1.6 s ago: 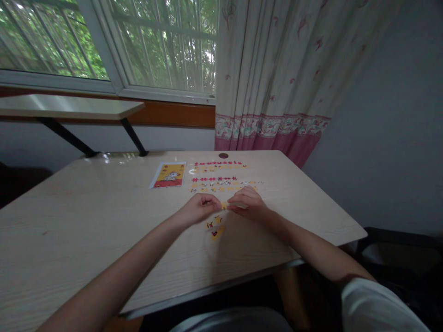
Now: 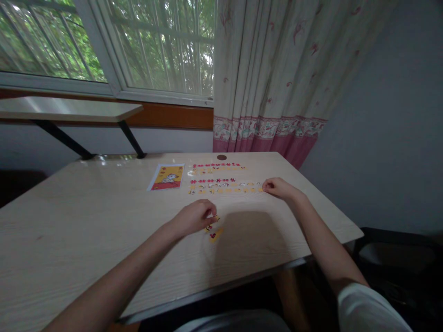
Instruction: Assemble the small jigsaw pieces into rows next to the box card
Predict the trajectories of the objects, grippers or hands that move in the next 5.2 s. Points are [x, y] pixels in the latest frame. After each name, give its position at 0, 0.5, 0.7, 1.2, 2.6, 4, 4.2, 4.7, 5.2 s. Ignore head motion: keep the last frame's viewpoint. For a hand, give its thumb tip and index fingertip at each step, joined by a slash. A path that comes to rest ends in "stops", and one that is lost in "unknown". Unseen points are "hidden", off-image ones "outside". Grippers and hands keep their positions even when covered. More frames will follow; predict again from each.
small yellow jigsaw piece: [216, 219] [216, 218] [216, 218] [216, 220] [218, 219] [242, 183] [257, 182] [269, 188] [267, 189]
yellow jigsaw piece with dark markings: [208, 229] [208, 229] [208, 229] [208, 229] [208, 229] [208, 229] [208, 227] [208, 224] [213, 219]
left hand: [216, 219]/[213, 218] [215, 221]/[214, 217] [215, 221]/[212, 218] [213, 222]/[216, 219] [214, 221]/[214, 219] [210, 222]/[211, 220] [208, 232]/[210, 224] [207, 231]/[209, 223] [213, 220]/[212, 218]
right hand: [265, 190]/[264, 191] [263, 190]/[262, 190] [263, 189]/[262, 190] [230, 212]/[225, 208] [224, 222]/[221, 217] [248, 185]/[246, 184] [261, 182]/[260, 183] [273, 189]/[271, 190] [265, 186]/[264, 186]

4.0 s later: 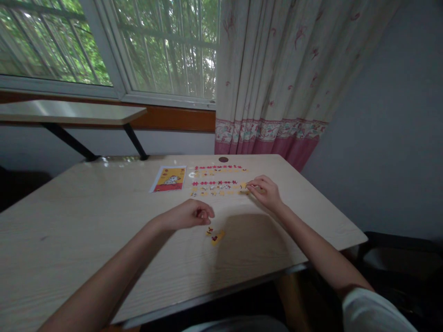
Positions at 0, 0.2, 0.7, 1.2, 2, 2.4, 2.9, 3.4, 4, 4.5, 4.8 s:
small yellow jigsaw piece: [244, 185] [259, 184] [270, 190] stops
yellow jigsaw piece with dark markings: [210, 231] [210, 229] [210, 227] [215, 221] [221, 214] [249, 181] [247, 182] [227, 174] [220, 174] stops
yellow jigsaw piece with red heart: [215, 238] [215, 238] [215, 238] [215, 238] [215, 238] [215, 239] [212, 225] hidden hidden [215, 214] [213, 207]
plain yellow jigsaw piece: [221, 234] [221, 234] [221, 234] [221, 234] [221, 234] [221, 234] [218, 227] [215, 223] [215, 222] [219, 214] [220, 208]
left hand: [212, 224]/[213, 222] [210, 234]/[212, 226] [209, 233]/[211, 225] [215, 223]/[214, 221] [221, 213]/[218, 207] [220, 240]/[215, 232] [214, 227]/[213, 224] [210, 224]/[210, 224] [207, 223]/[214, 222] [217, 215]/[217, 217] [220, 211]/[219, 210]
right hand: [250, 187]/[248, 186] [263, 185]/[262, 185] [274, 191]/[273, 193] [267, 188]/[266, 189] [226, 213]/[226, 213] [253, 182]/[252, 182] [252, 183]/[251, 183] [231, 175]/[230, 175] [224, 181]/[222, 181] [222, 216]/[223, 216] [224, 207]/[224, 209]

